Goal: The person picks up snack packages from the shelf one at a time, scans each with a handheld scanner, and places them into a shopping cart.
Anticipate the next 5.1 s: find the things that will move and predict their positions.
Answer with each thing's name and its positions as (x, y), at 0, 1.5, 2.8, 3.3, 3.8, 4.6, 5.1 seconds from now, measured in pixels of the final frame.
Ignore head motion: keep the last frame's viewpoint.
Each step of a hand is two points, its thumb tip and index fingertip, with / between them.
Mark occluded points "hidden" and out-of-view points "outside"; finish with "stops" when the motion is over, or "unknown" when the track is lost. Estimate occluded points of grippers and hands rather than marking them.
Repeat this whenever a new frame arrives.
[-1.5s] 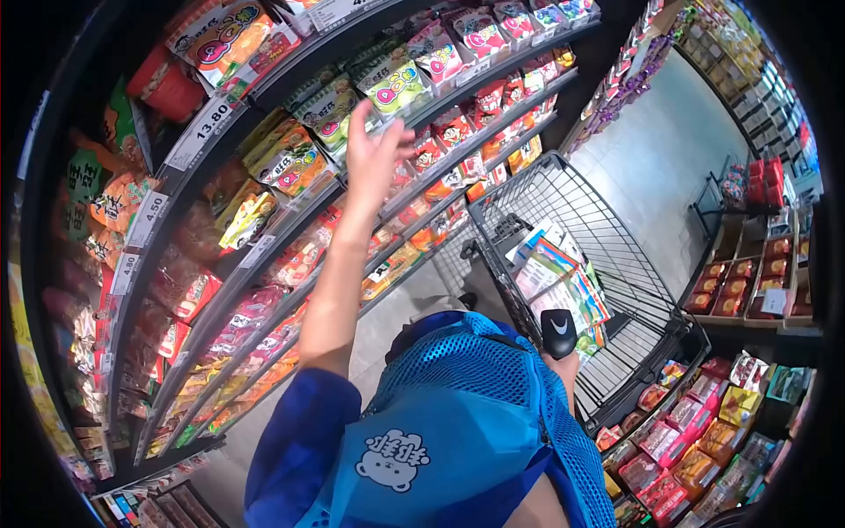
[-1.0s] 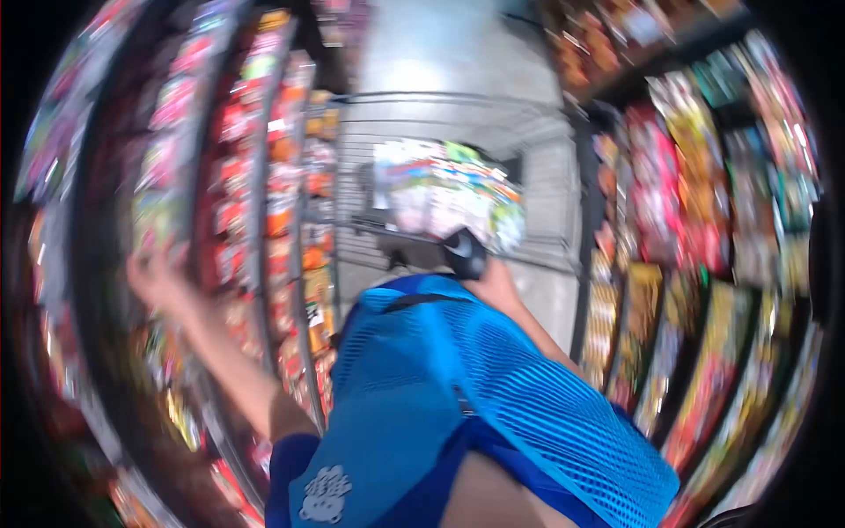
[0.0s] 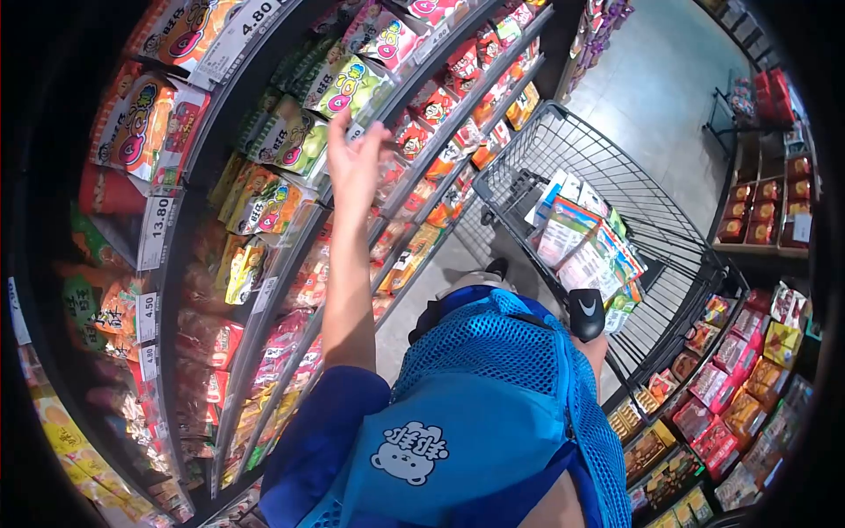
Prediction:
black handheld barcode scanner: (586, 313) (574, 341) (611, 366) (600, 346) (630, 356) (695, 348) (674, 354)
green and white candy packet: (351, 90) hidden hidden (336, 71) (513, 256) (670, 340) (652, 275)
left hand: (378, 125)/(358, 112) (436, 38)/(428, 18) (477, 192)/(475, 177) (335, 95)/(331, 99) (511, 196)/(508, 218) (661, 310)/(666, 301) (640, 237)/(651, 237)
right hand: (572, 333)/(585, 318) (559, 358)/(568, 349) (595, 383)/(604, 368) (585, 366)/(594, 350) (611, 376)/(619, 363) (673, 358)/(678, 348) (654, 370)/(656, 365)

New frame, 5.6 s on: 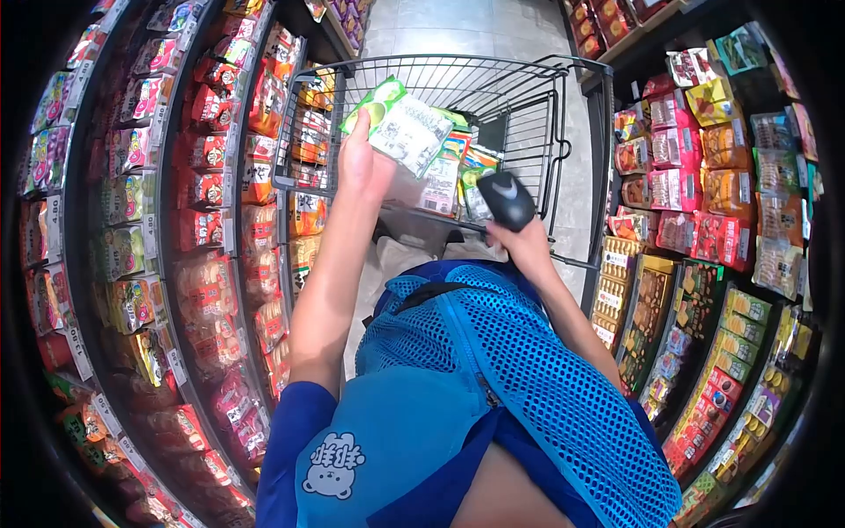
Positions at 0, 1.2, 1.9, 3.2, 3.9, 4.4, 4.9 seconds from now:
black handheld barcode scanner: (507, 199) (485, 206) (482, 202) (484, 228) (492, 229) (499, 182) (554, 165)
green and white candy packet: (399, 127) (383, 117) (387, 128) (477, 190) stops
pink and white candy packet: (127, 157) (127, 157) (127, 157) (127, 157) (122, 152) (338, 217) (469, 165)
left hand: (359, 109)/(384, 94) (349, 98)/(372, 86) (359, 107)/(378, 98) (151, 183)/(147, 177) (118, 160)/(120, 164) (320, 157)/(320, 184) (393, 146)/(447, 120)
right hand: (489, 227)/(493, 218) (479, 237)/(486, 234) (470, 248)/(478, 231) (474, 257)/(484, 250) (480, 257)/(489, 249) (473, 218)/(482, 193) (520, 196)/(522, 166)

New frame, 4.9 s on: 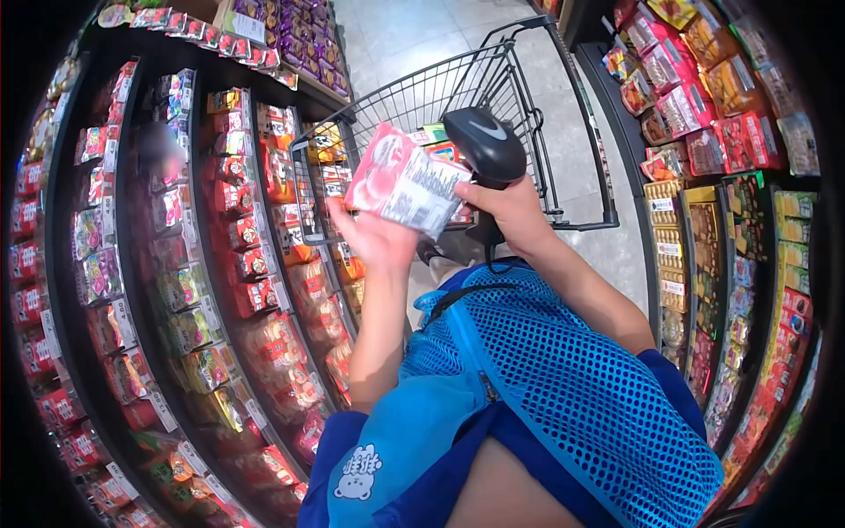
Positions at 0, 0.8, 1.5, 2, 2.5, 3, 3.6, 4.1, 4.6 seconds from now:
black handheld barcode scanner: (485, 145) (488, 180) (407, 212) (546, 196) (572, 237) (484, 222) (469, 225) (447, 188) (475, 168)
pink and white candy packet: (407, 181) (339, 172) (339, 181) (363, 185) (483, 192) stops
red and white candy packet: (163, 217) (163, 217) (163, 217) (163, 217) (163, 217) (163, 217) (148, 201) (358, 246) (423, 184)
left hand: (334, 194)/(375, 152) (311, 172)/(327, 155) (314, 178)/(329, 165) (343, 175)/(357, 167) (465, 182)/(465, 180) (206, 222)/(199, 218) (153, 214)/(156, 213) (330, 206)/(343, 227) (391, 206)/(420, 185)
right hand: (460, 189)/(458, 160) (487, 213)/(492, 211) (422, 251)/(421, 247) (528, 235)/(527, 225) (558, 265)/(560, 273) (480, 254)/(484, 255) (458, 254)/(463, 253) (433, 225)/(438, 201) (459, 205)/(461, 192)

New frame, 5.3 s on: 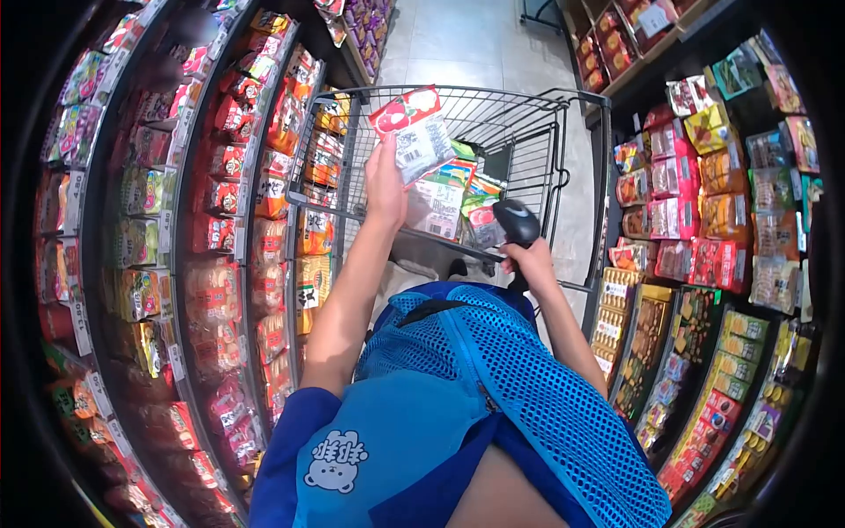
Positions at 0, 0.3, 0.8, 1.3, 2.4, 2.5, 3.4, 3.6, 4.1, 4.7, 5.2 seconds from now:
black handheld barcode scanner: (516, 223) (461, 194) (466, 191) (567, 227) (466, 231) (449, 240) (396, 223) (408, 212) (453, 120) (466, 72) outside
black wire shopping cart: (456, 169) (456, 169) (456, 169) (456, 169) (456, 169) (456, 169) (456, 169) (456, 169) (455, 100) (473, 69) (489, 74)
red and white candy packet: (412, 132) (409, 133) (404, 131) (400, 155) (541, 88) stops
red and white candy packet: (168, 101) (168, 101) (168, 101) (168, 101) (168, 101) (174, 64) (178, 77) (219, 115) (300, 83) (299, 60) (323, 26)
left hand: (385, 136)/(404, 130) (383, 137)/(401, 133) (380, 138)/(399, 131) (407, 163)/(405, 154) (183, 90)/(176, 88) (177, 74)/(169, 76) (160, 99)/(164, 91) (200, 142)/(205, 134) (289, 97)/(297, 101) (281, 68)/(288, 61) outside/(320, 2)
right hand: (505, 246)/(504, 247) (455, 228)/(457, 227) (461, 235)/(463, 230) (543, 259)/(544, 243) (453, 260)/(451, 259) (436, 265)/(437, 260) (390, 248)/(404, 222) (401, 233)/(416, 210) (452, 135)/(460, 132) (467, 85)/(474, 82) (365, 11)/(370, 8)

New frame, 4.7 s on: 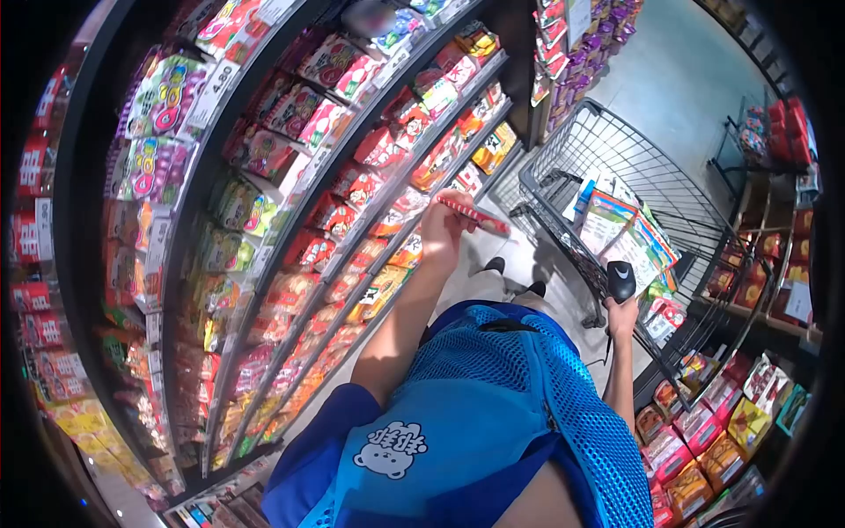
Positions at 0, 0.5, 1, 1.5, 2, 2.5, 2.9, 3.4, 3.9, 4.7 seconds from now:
black handheld barcode scanner: (621, 280) (602, 227) (612, 256) (618, 346) (647, 281) (655, 319) (638, 376) (638, 381) (628, 319) (630, 261)
red and white candy packet: (473, 215) (519, 214) (567, 221) (595, 213) (641, 205) (625, 195) (649, 267) (668, 321) stops
blue and white candy packet: (399, 29) (399, 29) (399, 29) (399, 29) (399, 29) (399, 29) (399, 29) (399, 29) (399, 29) (462, 97)
left hand: (448, 204)/(460, 201) (543, 150)/(539, 174) (557, 200)/(582, 209) (591, 190)/(607, 201) (646, 185)/(657, 194) (629, 182)/(638, 183) (657, 278)/(666, 267) (632, 309)/(640, 298) (442, 97)/(436, 84) (426, 46)/(430, 72)
right hand: (609, 298)/(618, 293) (575, 247)/(585, 228) (580, 266)/(595, 260) (599, 353)/(601, 357) (625, 307)/(628, 304) (629, 345)/(639, 332) (617, 386)/(625, 382) (622, 394)/(630, 390) (614, 337)/(616, 335) (602, 282)/(612, 270)

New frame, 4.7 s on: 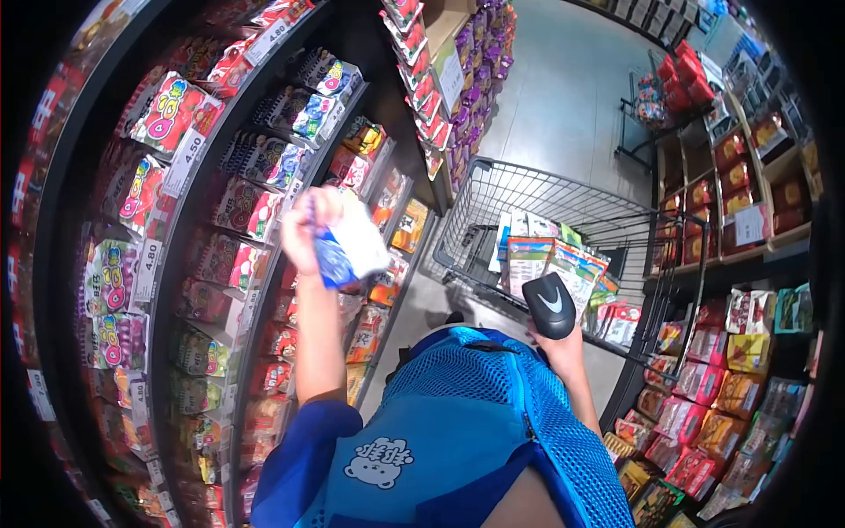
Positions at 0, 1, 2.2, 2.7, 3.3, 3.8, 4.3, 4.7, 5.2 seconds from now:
black handheld barcode scanner: (549, 305) (594, 282) (517, 285) (544, 319) (607, 390) (611, 404) (576, 351) (549, 337) (530, 339)
blue and white candy packet: (346, 240) (519, 288) (460, 204) (453, 210) (575, 287) (628, 324) stops
left hand: (303, 206)/(314, 226) (473, 281)/(502, 263) (438, 191)/(453, 183) (439, 198)/(446, 191) (575, 288)/(576, 280) (604, 324)/(600, 320) (386, 211)/(386, 206) (295, 113)/(302, 118) (259, 111)/(269, 116)
right hand: (529, 334)/(536, 318) (555, 304)/(567, 286) (508, 324)/(508, 310) (525, 356)/(532, 330) (592, 403)/(600, 395) (596, 415)/(598, 416) (567, 370)/(572, 362) (538, 357)/(548, 351) (519, 357)/(528, 348)

